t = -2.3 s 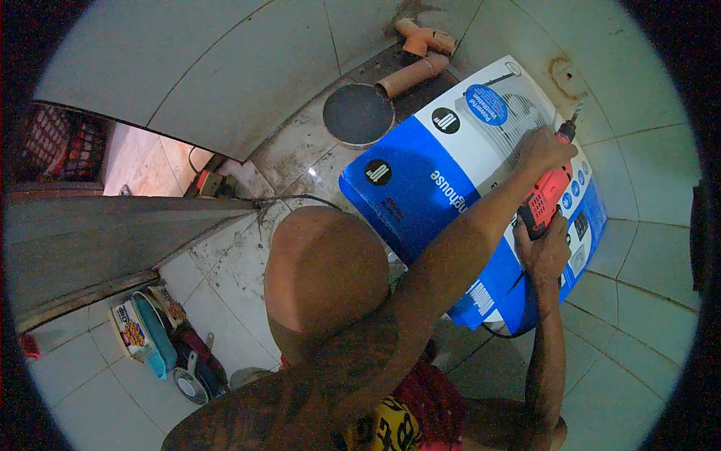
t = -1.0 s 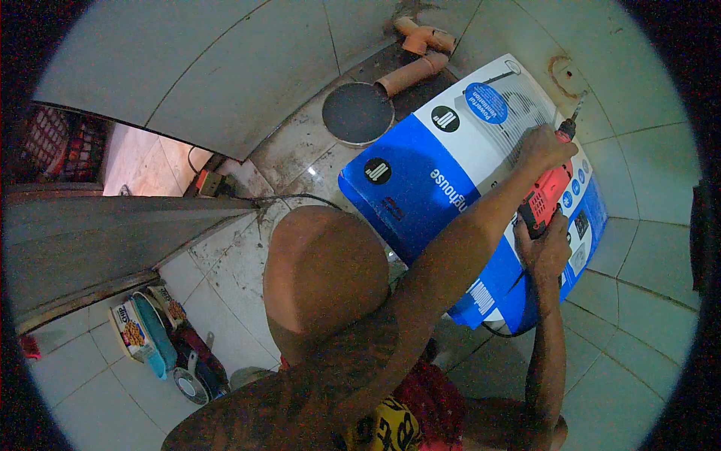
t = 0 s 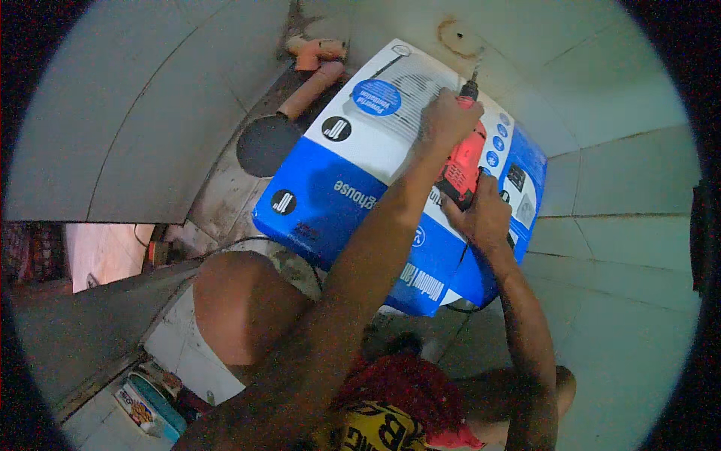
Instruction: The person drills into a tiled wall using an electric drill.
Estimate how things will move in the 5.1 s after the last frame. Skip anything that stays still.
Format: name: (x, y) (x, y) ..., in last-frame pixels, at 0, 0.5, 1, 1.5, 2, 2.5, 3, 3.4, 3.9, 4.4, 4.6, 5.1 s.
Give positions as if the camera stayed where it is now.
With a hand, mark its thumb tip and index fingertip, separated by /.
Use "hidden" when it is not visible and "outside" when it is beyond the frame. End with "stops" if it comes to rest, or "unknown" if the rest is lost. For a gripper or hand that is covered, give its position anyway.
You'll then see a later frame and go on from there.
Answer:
red corded electric drill: (464, 154) (452, 149) (448, 148) (437, 144) (433, 136) (453, 118) (490, 159) (460, 115) (443, 128) (434, 121) stops
left hand: (483, 108)/(455, 102) (460, 106)/(449, 97) (463, 110)/(444, 98) (462, 122)/(432, 116) (452, 99)/(447, 109) (437, 84)/(445, 91) (452, 93)/(457, 103) (431, 75)/(454, 94) (457, 80)/(464, 91) (445, 71)/(456, 80) (444, 72)/(451, 79) (449, 77)/(452, 86)
right hand: (447, 201)/(483, 175) (440, 195)/(472, 169) (442, 196)/(476, 175) (432, 202)/(465, 174) (435, 194)/(462, 162) (447, 172)/(473, 141) (489, 182)/(477, 172) (469, 164)/(484, 140) (458, 175)/(472, 144) (430, 172)/(464, 132) (426, 167)/(461, 130) (430, 158)/(462, 132)

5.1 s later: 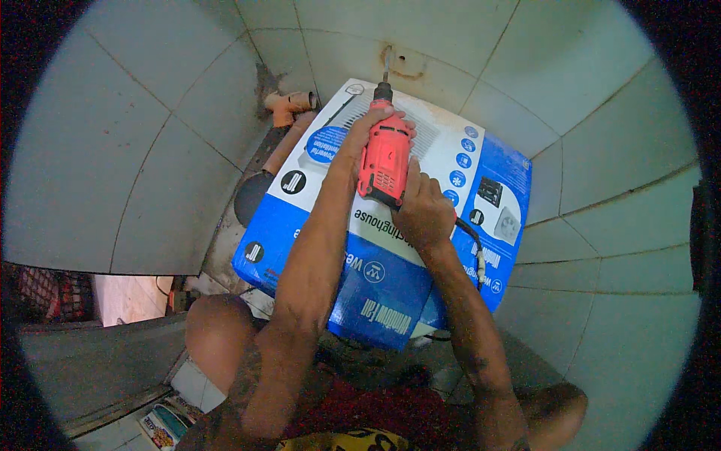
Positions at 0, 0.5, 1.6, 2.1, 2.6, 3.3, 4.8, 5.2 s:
left hand: (394, 107)/(405, 114) (394, 107)/(402, 114) (394, 106)/(405, 113) (391, 123)/(392, 132) (397, 142)/(387, 136) (398, 142)/(388, 135) (399, 136)/(393, 137) (400, 136)/(393, 138)

